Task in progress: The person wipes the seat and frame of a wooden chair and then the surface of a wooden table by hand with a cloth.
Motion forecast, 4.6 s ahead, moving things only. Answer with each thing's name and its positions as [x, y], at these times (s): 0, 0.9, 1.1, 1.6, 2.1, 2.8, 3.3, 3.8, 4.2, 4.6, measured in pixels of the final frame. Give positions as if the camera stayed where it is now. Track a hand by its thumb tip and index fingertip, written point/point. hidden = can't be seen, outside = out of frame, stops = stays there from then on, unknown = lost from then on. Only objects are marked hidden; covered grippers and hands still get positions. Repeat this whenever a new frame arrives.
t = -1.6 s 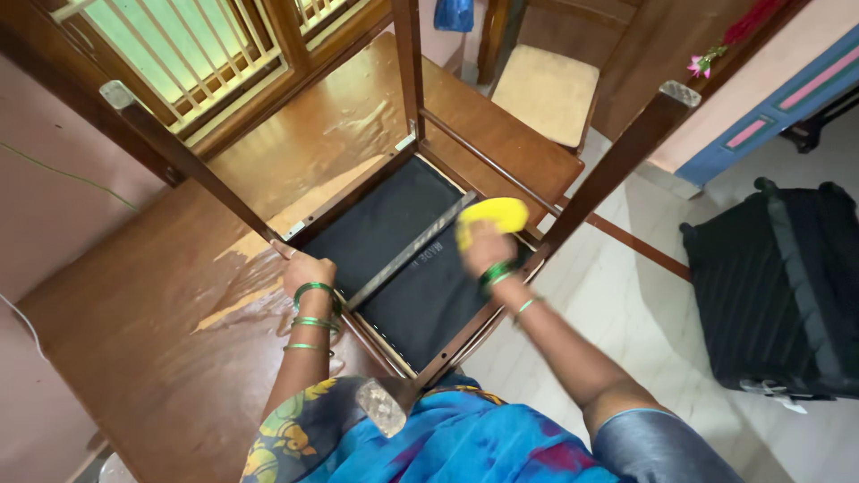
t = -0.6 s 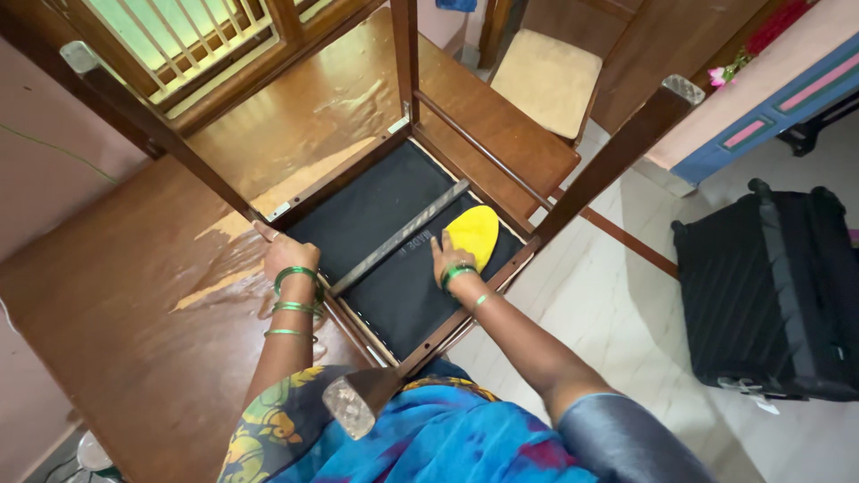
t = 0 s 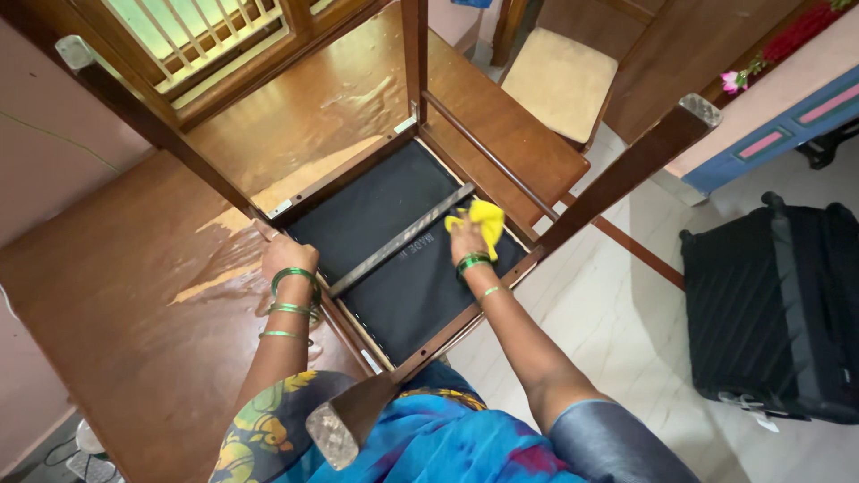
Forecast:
yellow and grey cloth: [481, 224] [414, 306] [402, 299] [451, 226] [411, 300] [432, 183] [384, 208] [385, 186] [327, 246] [403, 208]
left hand: [302, 251]/[244, 222] [302, 250]/[242, 223] [303, 252]/[243, 224] [308, 257]/[245, 227] [307, 259]/[249, 227] [304, 258]/[252, 228] [311, 259]/[260, 230] stops
right hand: [456, 226]/[461, 210] [411, 327]/[395, 316] [410, 305]/[390, 298] [444, 240]/[443, 230] [427, 302]/[419, 306] [421, 199]/[418, 180] [387, 194]/[391, 198] [381, 191]/[382, 179] [326, 258]/[328, 248] [416, 204]/[409, 199]

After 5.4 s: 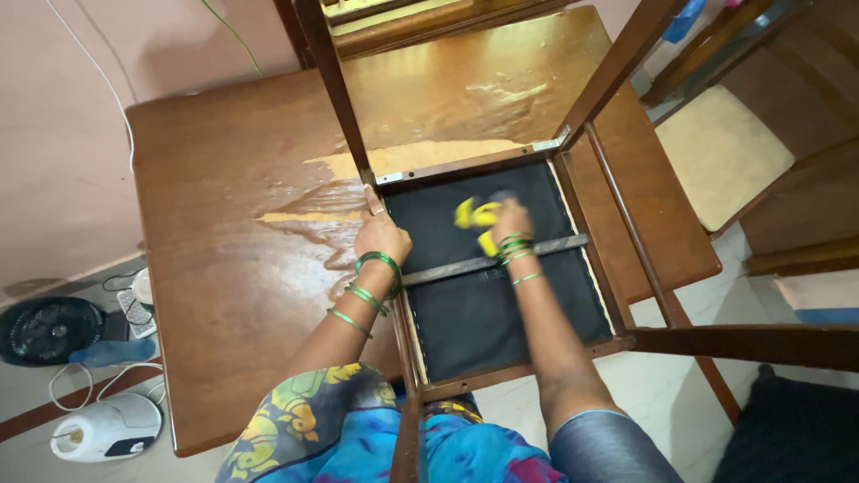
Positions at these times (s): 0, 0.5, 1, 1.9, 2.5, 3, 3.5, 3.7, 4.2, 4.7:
yellow and grey cloth: [483, 217] [411, 224] [425, 242] [425, 242] [425, 242] [509, 190] [432, 194] [406, 210] [475, 279] [618, 421]
right hand: [498, 211]/[497, 211] [421, 237]/[424, 216] [493, 203]/[495, 198] [525, 184]/[525, 182] [526, 190]/[527, 195] [512, 201]/[531, 198] [420, 209]/[420, 198] [405, 247]/[401, 225] [488, 314]/[483, 294] [620, 428]/[634, 422]

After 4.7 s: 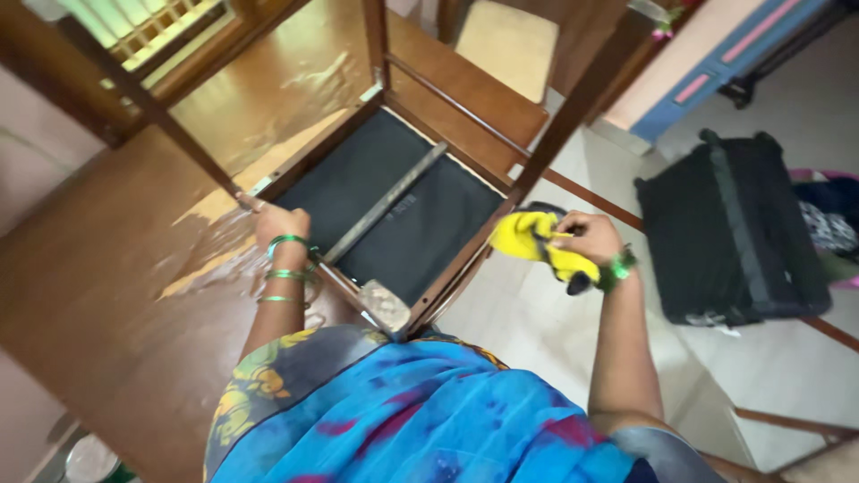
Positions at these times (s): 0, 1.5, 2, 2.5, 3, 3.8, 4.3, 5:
yellow and grey cloth: [544, 244] [603, 86] [612, 84] [551, 168] [662, 24] [571, 143] [497, 144] [414, 96]
left hand: [295, 216]/[230, 198] [292, 215]/[227, 196] [296, 216]/[231, 198] [300, 217]/[233, 200] [295, 222]/[230, 205] [293, 224]/[230, 207] [284, 222]/[223, 205] [300, 225]/[245, 211]
right hand: [547, 247]/[553, 237] [614, 18]/[639, 14] [637, 13]/[653, 31] [549, 139]/[557, 141] [674, 33]/[653, 11] [562, 109]/[576, 113] [477, 149]/[493, 111] [377, 94]/[392, 56]

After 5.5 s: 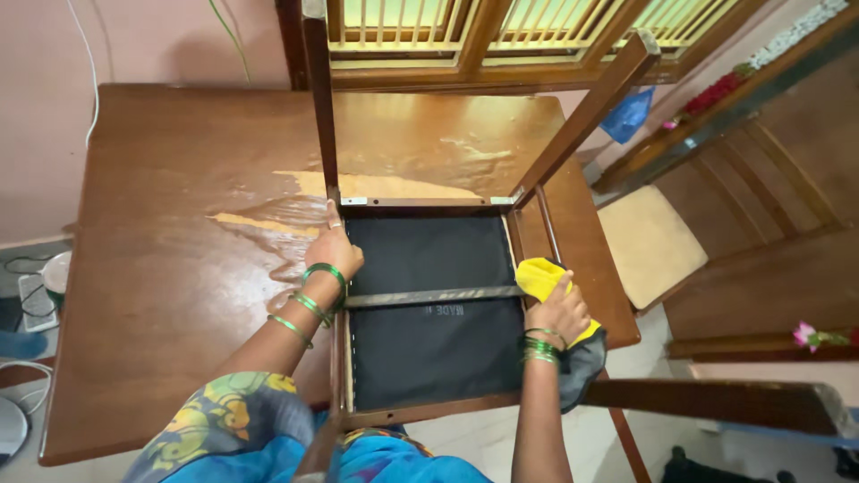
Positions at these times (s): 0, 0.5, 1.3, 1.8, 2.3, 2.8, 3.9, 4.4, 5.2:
yellow and grey cloth: [564, 317] [471, 280] [472, 272] [452, 238] [438, 269] [398, 268] [490, 219] [491, 319] [441, 361]
left hand: [351, 250]/[322, 198] [345, 251]/[317, 198] [354, 246]/[320, 194] [349, 249]/[316, 197] [345, 244]/[317, 192] [352, 240]/[320, 189] [354, 242]/[325, 191] [349, 240]/[321, 185] [350, 236]/[317, 181]
right hand: [541, 297]/[567, 269] [446, 278]/[451, 260] [468, 264]/[477, 255] [421, 227]/[429, 219] [438, 280]/[435, 274] [391, 286]/[382, 281] [494, 219]/[500, 219] [506, 307]/[513, 302] [441, 372]/[438, 356]

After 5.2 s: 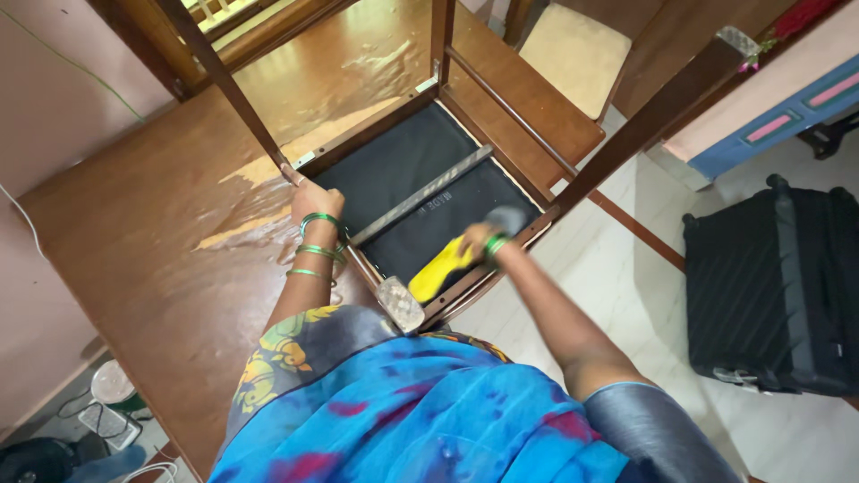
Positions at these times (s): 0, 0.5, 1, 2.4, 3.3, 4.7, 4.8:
yellow and grey cloth: [464, 252] [423, 239] [442, 216] [494, 210] [487, 206] [504, 197] [505, 204]
right hand: [470, 260]/[460, 251] [435, 259]/[421, 245] [437, 235]/[436, 228] [478, 197]/[489, 180] [458, 229]/[475, 191] [507, 199]/[517, 197] [507, 213]/[513, 212]

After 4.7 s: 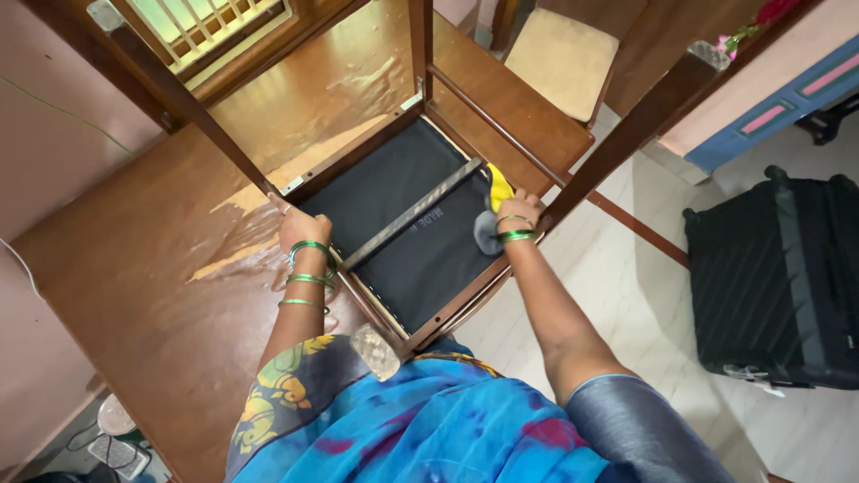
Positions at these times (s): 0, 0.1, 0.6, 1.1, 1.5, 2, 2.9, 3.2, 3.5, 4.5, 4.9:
yellow and grey cloth: [494, 208] [495, 215] [436, 270] [486, 256] [496, 257] [464, 278] [490, 256] [426, 322] [445, 272] [263, 331] [293, 317]
left hand: [318, 219]/[260, 195] [318, 220]/[260, 195] [316, 216]/[260, 192] [312, 219]/[277, 209] [312, 220]/[287, 216] [316, 216]/[257, 196] [329, 211]/[266, 192] [325, 211]/[300, 218] [325, 275]/[329, 279] [186, 348]/[187, 351] [307, 341]/[291, 332]
right hand: [497, 211]/[507, 208] [497, 224]/[504, 222] [446, 263]/[457, 252] [492, 289]/[491, 273] [519, 250]/[514, 246] [477, 284]/[473, 286] [499, 258]/[498, 257] [429, 322]/[425, 299] [447, 274]/[455, 255] [313, 291]/[302, 270] [297, 328]/[274, 296]

